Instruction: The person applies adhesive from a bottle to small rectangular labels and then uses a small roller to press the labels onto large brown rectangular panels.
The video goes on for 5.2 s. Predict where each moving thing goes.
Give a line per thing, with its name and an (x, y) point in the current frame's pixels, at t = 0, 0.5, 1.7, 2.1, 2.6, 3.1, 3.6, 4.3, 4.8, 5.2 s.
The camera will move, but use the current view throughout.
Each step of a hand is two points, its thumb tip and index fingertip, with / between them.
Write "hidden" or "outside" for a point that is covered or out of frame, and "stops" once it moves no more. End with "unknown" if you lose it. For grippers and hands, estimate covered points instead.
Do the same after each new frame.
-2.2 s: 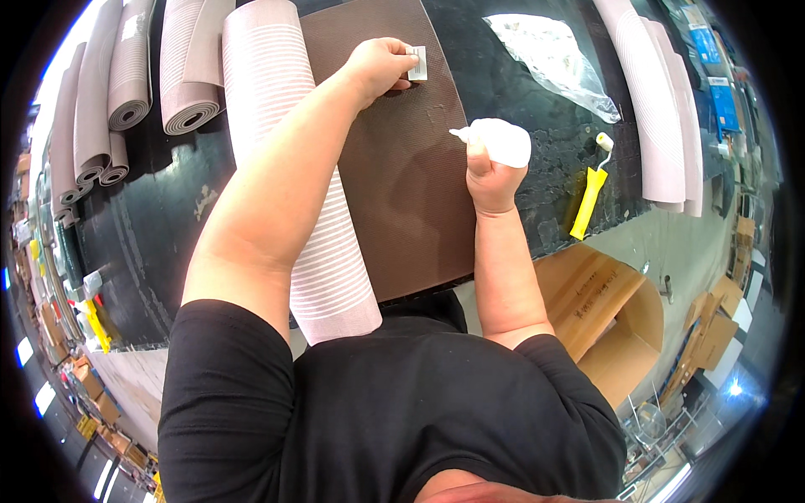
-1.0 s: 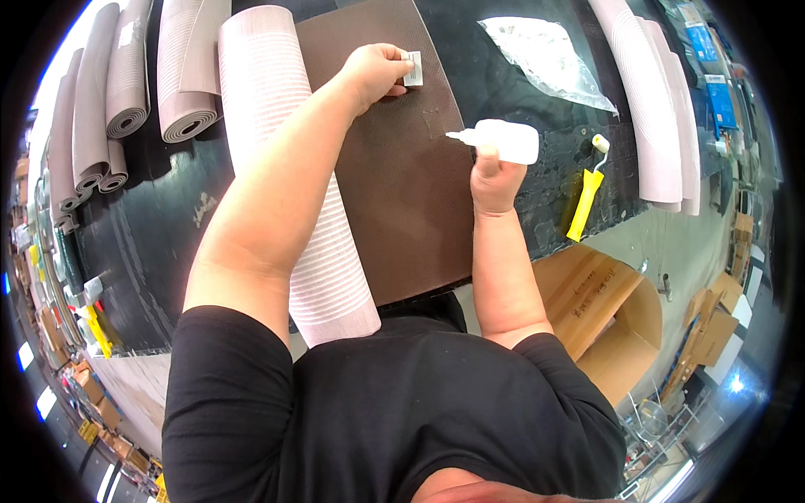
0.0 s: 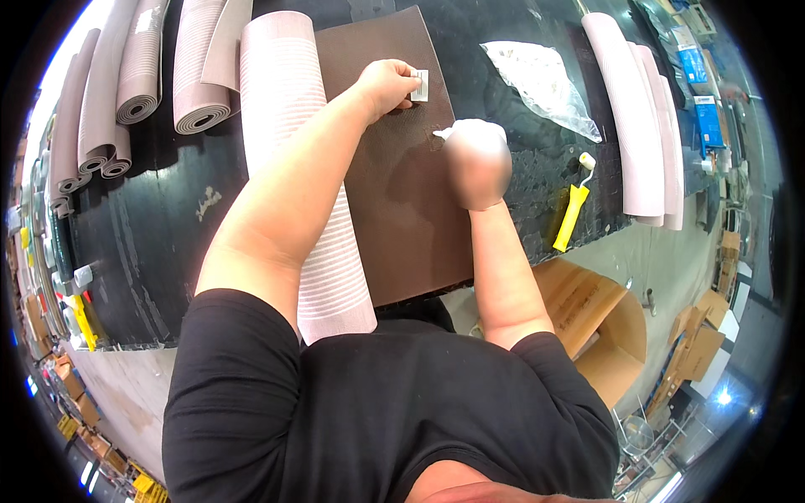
white glue bottle: (474, 133) (480, 140) (533, 144) (531, 144) (523, 139) (508, 143) stops
small white label: (419, 86) (420, 84) (426, 86) (427, 86) (425, 84) (435, 91) (436, 148) (430, 153) (431, 142) (434, 142)
left hand: (421, 81)/(421, 85) (422, 81)/(421, 84) (426, 84)/(426, 86) (430, 84)/(432, 83) (426, 83)/(427, 82) (433, 87)/(433, 88) (428, 145)/(427, 148) (421, 138)/(414, 135) (425, 130)/(416, 129) (425, 128)/(418, 126)
right hand: (453, 143)/(454, 143) (462, 144)/(463, 150) (511, 165)/(516, 151) (513, 164)/(514, 147) (493, 152)/(493, 134) (437, 183)/(437, 175) (436, 159)/(435, 160) (433, 167)/(438, 168) (435, 183)/(436, 171) (432, 174)/(433, 154)

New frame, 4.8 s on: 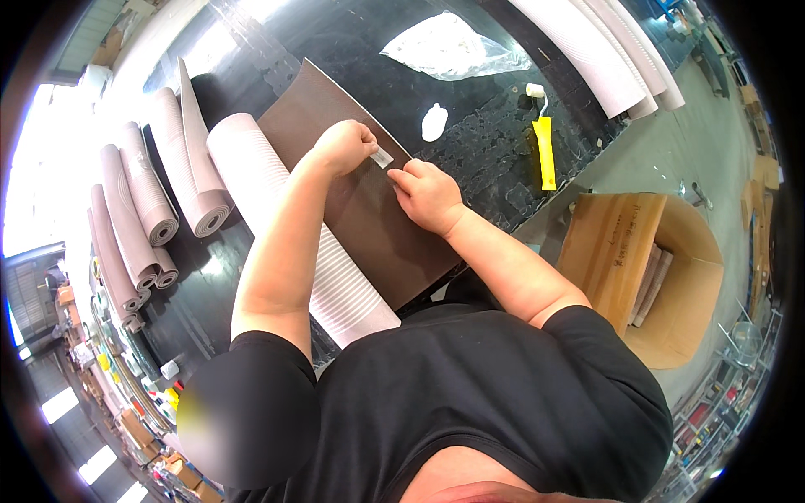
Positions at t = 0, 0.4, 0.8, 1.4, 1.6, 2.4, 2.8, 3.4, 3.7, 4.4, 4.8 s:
yellow-handled roller: (543, 141) (543, 141) (543, 141) (543, 141) (543, 141) (543, 140) (565, 153) (409, 178) (404, 172) stops
left hand: (374, 150)/(369, 151) (375, 147)/(371, 148) (377, 147)/(373, 150) (381, 151)/(370, 143) (373, 145)/(364, 135) (359, 120)/(372, 109) (357, 123)/(374, 110) (365, 117)/(381, 109) stops
right hand: (399, 188)/(394, 178) (395, 182)/(387, 166) (397, 180)/(389, 166) (397, 181)/(390, 167) (397, 182)/(390, 167) (534, 151)/(553, 135) (551, 178)/(560, 162) (429, 198)/(422, 166) (424, 191)/(420, 162) (423, 185)/(420, 156) (422, 186)/(416, 155)

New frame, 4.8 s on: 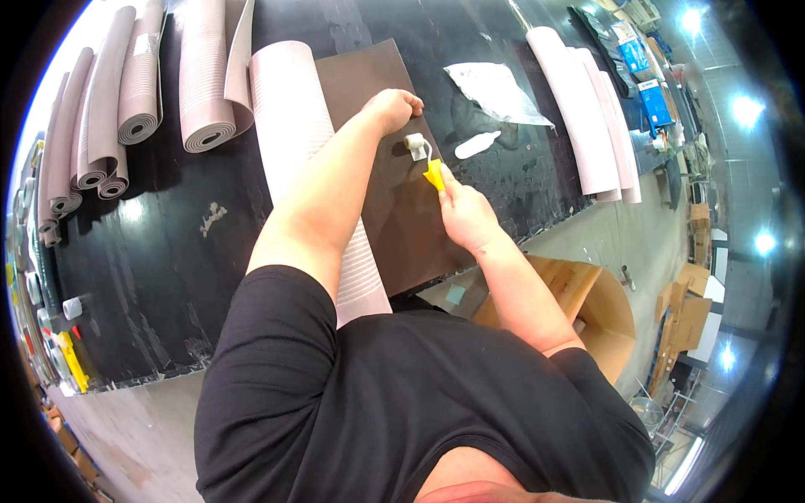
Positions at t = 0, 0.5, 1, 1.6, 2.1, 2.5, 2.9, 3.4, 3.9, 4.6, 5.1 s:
yellow-handled roller: (434, 174) (429, 163) (432, 166) (450, 200) (431, 172) (434, 181) (441, 200) (437, 171) (442, 185) (451, 198) (448, 206)
right hand: (444, 192)/(444, 165) (438, 186)/(439, 162) (441, 185)/(443, 163) (458, 219)/(458, 191) (441, 195)/(438, 173) (444, 199)/(441, 178) (450, 214)/(447, 190) (446, 191)/(445, 168) (451, 204)/(450, 181) (460, 213)/(456, 190) (454, 227)/(456, 195)

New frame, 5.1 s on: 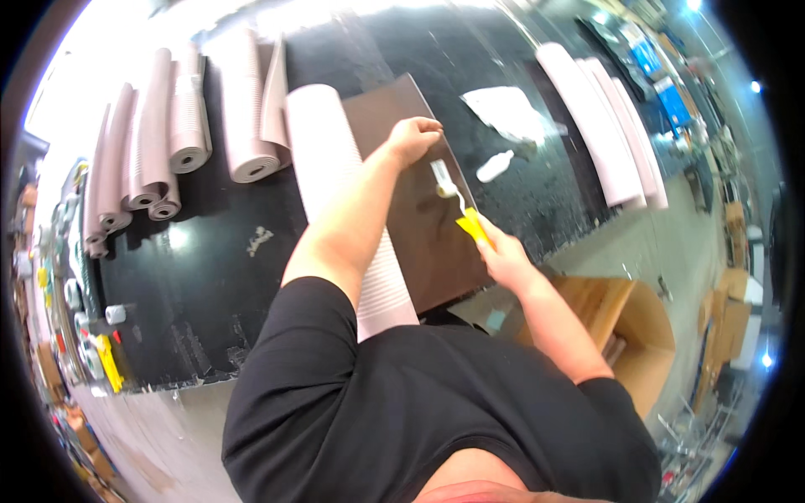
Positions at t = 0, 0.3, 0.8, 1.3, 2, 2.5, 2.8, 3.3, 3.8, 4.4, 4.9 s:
small white label: (440, 171) (440, 171) (424, 120) (392, 36) (392, 29) (393, 24) stops
yellow-handled roller: (470, 224) (490, 233) (461, 187) (557, 194) (587, 197) (589, 207) stops
rolled pink and brown mat: (379, 207) (379, 207) (366, 159) (351, 65) (349, 48) stops
rolled pink and brown mat: (595, 122) (595, 122) (595, 122) (595, 122) (595, 122) (572, 124) (581, 121) (660, 144) (389, 234) (412, 257) (381, 218)
left hand: (433, 133)/(437, 126) (370, 164)/(335, 128) (351, 223)/(313, 196) (335, 85)/(302, 82) (625, 131)/(593, 117) (585, 142)/(576, 142) (600, 121)/(588, 124) (665, 137)/(646, 133) (413, 273)/(396, 228) (427, 289)/(413, 268) (384, 223)/(384, 221)
right hand: (478, 243)/(479, 213) (476, 263)/(494, 233) (465, 210)/(474, 197) (535, 213)/(550, 204) (586, 210)/(597, 204) (597, 198)/(608, 192) (612, 187)/(623, 174) (677, 235)/(688, 216) (496, 327)/(492, 316) (484, 344)/(479, 327) (439, 319)/(442, 287)

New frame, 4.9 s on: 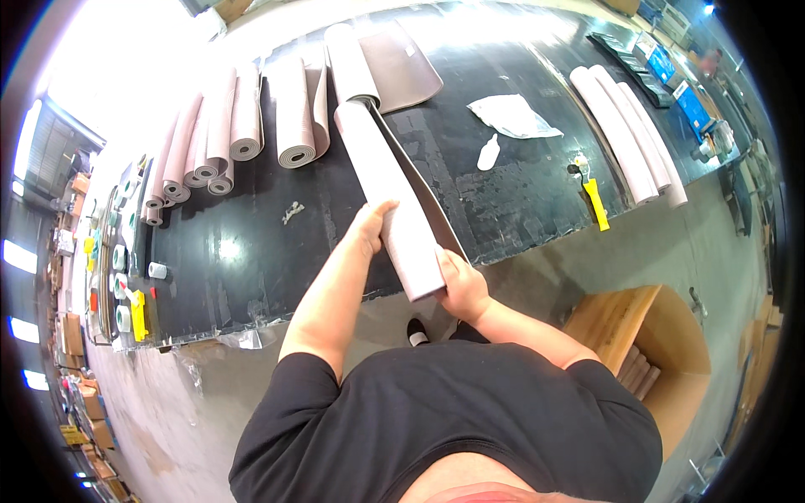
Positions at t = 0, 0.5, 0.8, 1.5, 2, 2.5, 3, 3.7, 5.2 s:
rolled pink and brown mat: (394, 199) (408, 195) (406, 192) (397, 202) (372, 199) (376, 186) (377, 185) (381, 183) (384, 198)
left hand: (395, 201)/(399, 204) (385, 194)/(375, 195) (322, 166)/(315, 162) (419, 219)/(429, 199) (406, 204)/(415, 180) (416, 197)/(417, 184) stops
right hand: (438, 287)/(439, 252) (445, 292)/(443, 257) (443, 295)/(436, 262) (438, 278)/(439, 244) (498, 204)/(502, 185) (523, 146)/(525, 142) (524, 139)/(530, 136) (525, 133)/(530, 135) (533, 136)/(538, 135)

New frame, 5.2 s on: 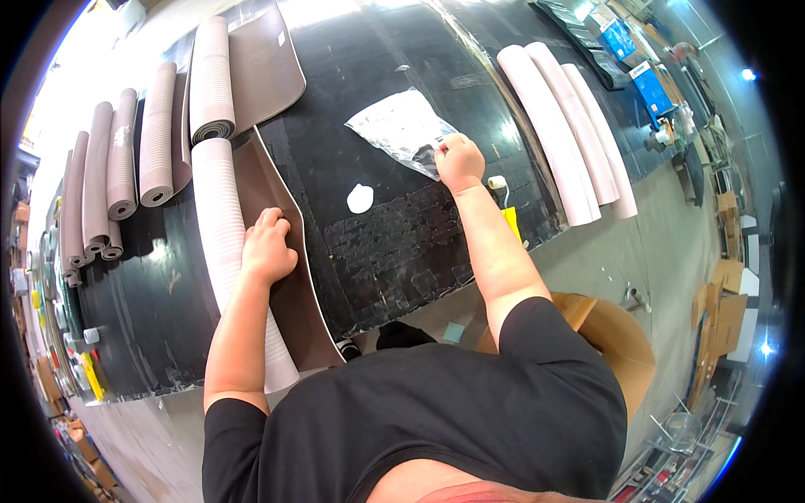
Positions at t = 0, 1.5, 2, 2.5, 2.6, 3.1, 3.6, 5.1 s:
white glue bottle: (360, 199) (360, 199) (360, 199) (360, 199) (360, 191) (260, 284) (276, 288) (298, 250)
small white label: hidden (292, 263) (300, 252) (303, 231) (300, 230) (305, 211) (302, 203) (317, 199)
left hand: (286, 250)/(286, 232) (278, 259)/(290, 238) (292, 260)/(294, 250) (301, 223)/(302, 224) (299, 223)/(301, 225) (302, 205)/(304, 211) (300, 194)/(303, 201) (316, 194)/(316, 201)
right hand: (435, 147)/(442, 145) (296, 267)/(301, 258) (301, 260)/(303, 259) (362, 209)/(402, 178) (359, 204)/(381, 179) (296, 281)/(286, 267) (307, 290)/(304, 270) (332, 240)/(323, 223)

